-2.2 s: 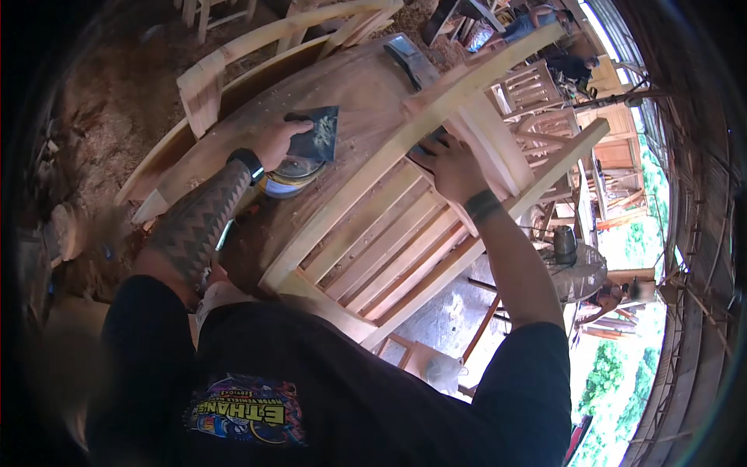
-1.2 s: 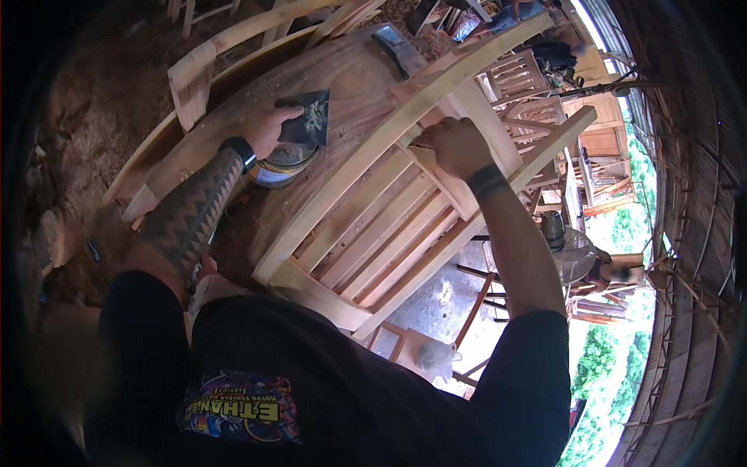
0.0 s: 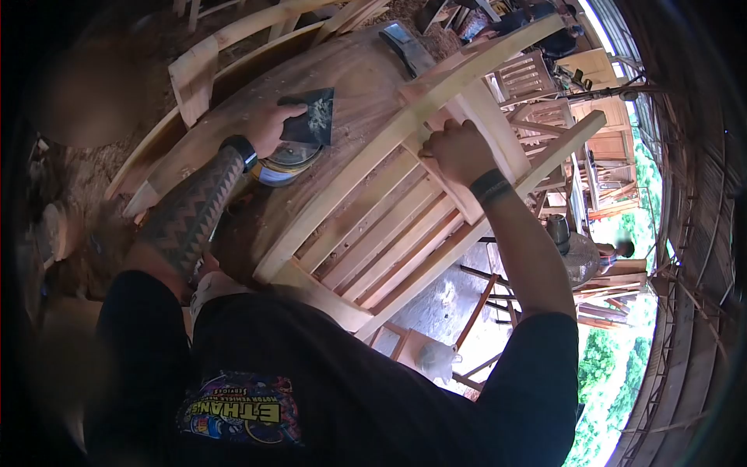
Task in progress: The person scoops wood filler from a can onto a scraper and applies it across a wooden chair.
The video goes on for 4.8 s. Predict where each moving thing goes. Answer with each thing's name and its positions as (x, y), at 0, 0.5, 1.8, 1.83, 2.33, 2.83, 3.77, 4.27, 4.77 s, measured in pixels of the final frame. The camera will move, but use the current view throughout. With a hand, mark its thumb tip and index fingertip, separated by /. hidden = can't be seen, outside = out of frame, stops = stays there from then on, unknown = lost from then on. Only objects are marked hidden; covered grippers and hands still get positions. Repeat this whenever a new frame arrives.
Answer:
filler-smeared steel scraper blade: (307, 117) (306, 116) (305, 116) (305, 116) (305, 116) (303, 116) (377, 187) (343, 164) (330, 162)
dark blue steel scraper blade: (427, 152) (427, 131) (425, 160) (429, 165) (478, 160) (464, 146) (439, 206) (377, 180) (356, 231)
left hand: (296, 119)/(306, 108) (295, 118)/(304, 105) (298, 130)/(306, 108) (298, 129)/(306, 108) (301, 128)/(308, 107) (292, 130)/(301, 109) (359, 168)/(380, 167) (345, 149)/(371, 156) (321, 144)/(342, 153)
right hand: (440, 156)/(429, 152) (438, 145)/(421, 135) (438, 160)/(430, 161) (442, 165)/(434, 165) (479, 167)/(471, 159) (469, 147)/(454, 139) (439, 233)/(462, 202) (364, 202)/(392, 162) (363, 234)/(366, 219)

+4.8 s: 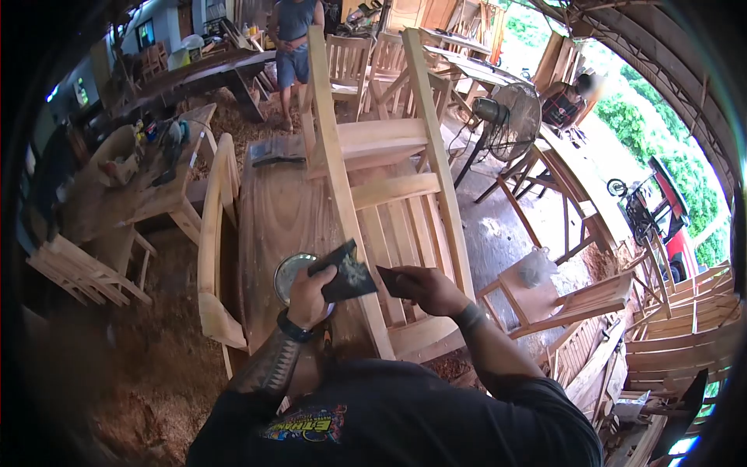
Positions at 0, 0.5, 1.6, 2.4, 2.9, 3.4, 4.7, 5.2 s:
filler-smeared steel scraper blade: (344, 272) (376, 287) (338, 292) (344, 299) (342, 326) (346, 331) (353, 323) (351, 324)
dark blue steel scraper blade: (394, 281) (359, 258) (322, 264) (332, 272) (330, 298) (329, 299) (344, 293) (346, 288)
left hand: (331, 271)/(343, 261) (365, 292)/(371, 279) (324, 295)/(326, 285) (329, 305)/(333, 289) (330, 331)/(327, 312) (330, 335)/(335, 318) (340, 325)/(343, 307) (334, 324)/(331, 297)
right hand: (399, 279)/(391, 271) (375, 252)/(363, 261) (419, 106)/(431, 92) (429, 168)/(429, 155) (400, 164)/(407, 164) (394, 167)/(397, 166) (334, 165)/(333, 158) (346, 152)/(341, 151)

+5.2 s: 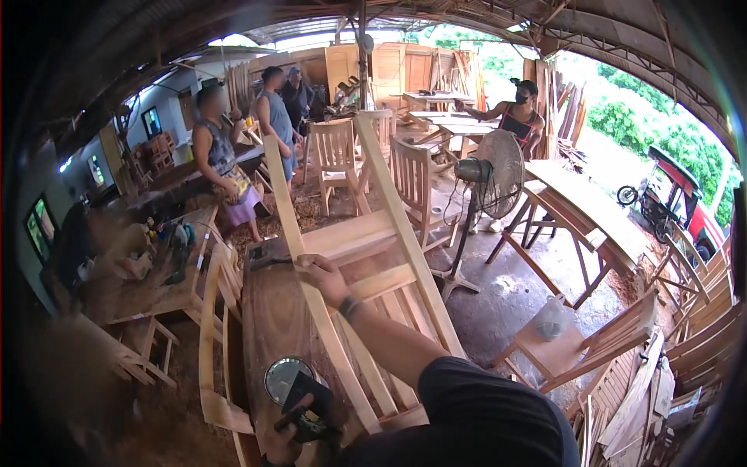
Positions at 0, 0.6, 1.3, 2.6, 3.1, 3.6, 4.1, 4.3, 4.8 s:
filler-smeared steel scraper blade: (313, 425) (348, 418) (366, 433) (307, 359) (317, 358) (319, 357) (355, 365) (371, 347) (374, 348)
dark blue steel scraper blade: (307, 395) (349, 389) (369, 399) (333, 392) (325, 393) (329, 388) (340, 283) (319, 239) (344, 295)
left hand: (291, 426)/(299, 401) (337, 413)/(355, 395) (355, 425)/(375, 410) (309, 375)/(308, 349) (332, 398)/(315, 355) (328, 389)/(313, 355) (352, 369)/(357, 361) (369, 353)/(377, 342) (371, 353)/(369, 344)
right hand: (303, 268)/(301, 265) (397, 399)/(390, 394) (390, 393)/(378, 398) (347, 388)/(332, 379) (337, 390)/(326, 377) (340, 391)/(331, 370) (343, 288)/(332, 271) (326, 241)/(319, 238) (333, 234)/(324, 228)

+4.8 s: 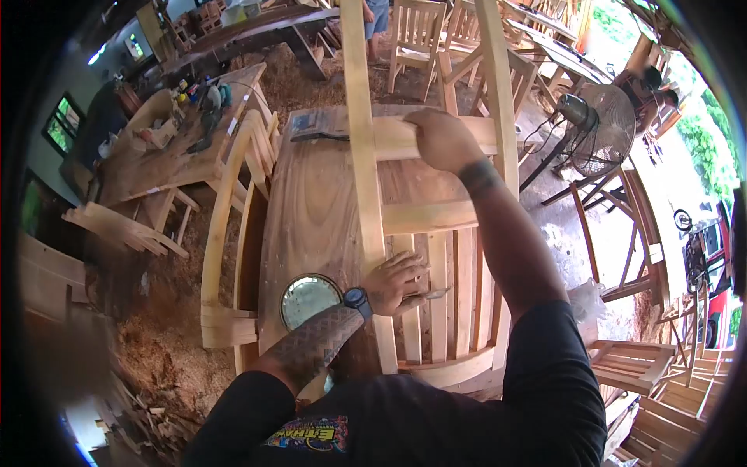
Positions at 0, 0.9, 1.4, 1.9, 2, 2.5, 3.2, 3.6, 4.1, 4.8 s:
filler-smeared steel scraper blade: (427, 295) (340, 332) (312, 315) (253, 345) (242, 365) (272, 384) (269, 363) (280, 391) (256, 371) (275, 396)
dark blue steel scraper blade: (413, 220) (426, 335) (423, 330) (424, 331) (424, 330) (334, 299) (325, 283) (333, 301) (351, 309) hidden
round metal can lid: (312, 304) (312, 304) (317, 308) (273, 316) (262, 341) (293, 370) (284, 347) (298, 375) (272, 355) hidden
left hand: (423, 301)/(423, 287) (331, 322)/(331, 312) (322, 293)/(312, 273) (258, 313)/(258, 303) (247, 336)/(248, 325) (282, 362)/(287, 345) (272, 337)/(275, 321) (285, 360)/(292, 346) (263, 344)/(265, 315) (282, 364)/(277, 332)
right hand: (422, 131)/(411, 119) (425, 327)/(425, 326) (424, 323)/(424, 320) (428, 323)/(426, 323) (426, 322)/(423, 320) (338, 294)/(336, 288) (340, 264)/(329, 270) (346, 278)/(337, 290) (360, 286)/(355, 295) (323, 313)/(323, 307)

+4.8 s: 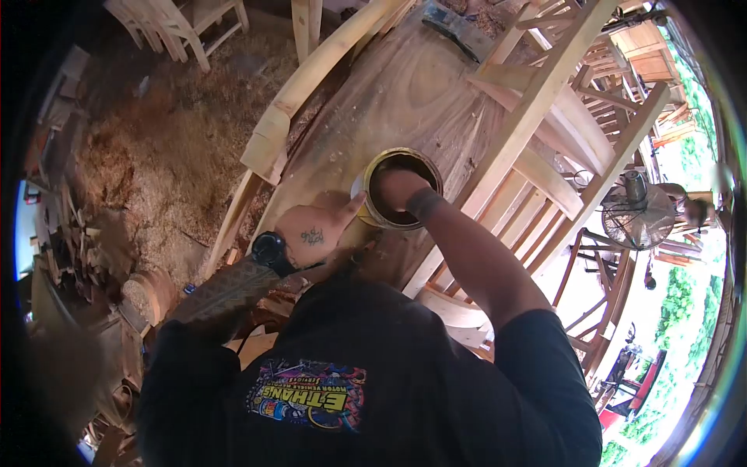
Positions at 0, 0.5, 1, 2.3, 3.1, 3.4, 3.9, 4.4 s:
filler-smeared steel scraper blade: (306, 269) (311, 268) (309, 268) (388, 180) (397, 218) (398, 214) (420, 204) (468, 264)
dark blue steel scraper blade: hidden hidden (407, 173) (566, 320) (540, 320) (539, 312) (538, 299) (509, 273)
left hand: (334, 230)/(361, 190) (340, 232)/(364, 188) (337, 236)/(363, 191) (414, 176)/(414, 153) (443, 220)/(449, 180) (436, 213)/(443, 175) (431, 203)/(442, 193) (456, 245)/(477, 235)
right hand: (385, 193)/(384, 188) (384, 191)/(382, 185) (422, 182)/(412, 169) (564, 331)/(574, 305) (555, 339)/(550, 309) (556, 332)/(554, 301) (551, 314)/(547, 283) (508, 287)/(521, 272)

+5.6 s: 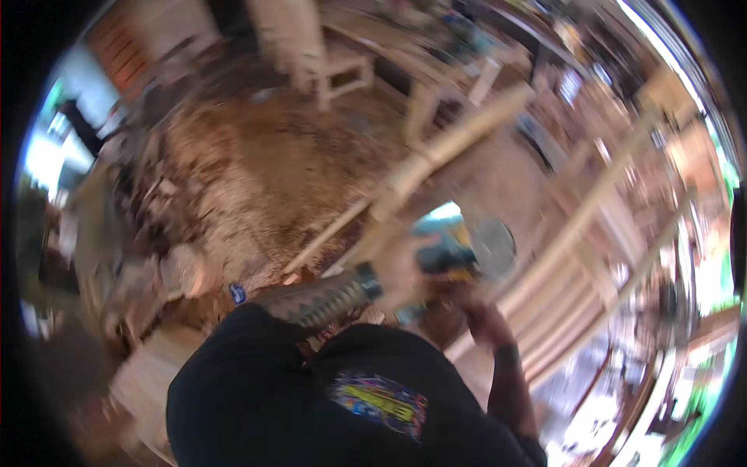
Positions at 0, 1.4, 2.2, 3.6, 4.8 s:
filler-smeared steel scraper blade: (442, 241) (412, 262) (422, 249) (471, 250) (550, 235)
dark blue steel scraper blade: hidden (451, 302) (457, 302) (530, 281) (567, 280)
left hand: (433, 235)/(444, 230) (411, 246)/(423, 249) (420, 232)/(431, 241) (467, 234)/(481, 240) (554, 227)/(549, 229)
right hand: (465, 310)/(453, 300) (454, 308)/(452, 294) (459, 314)/(456, 304) (536, 292)/(537, 277) (567, 285)/(571, 268)

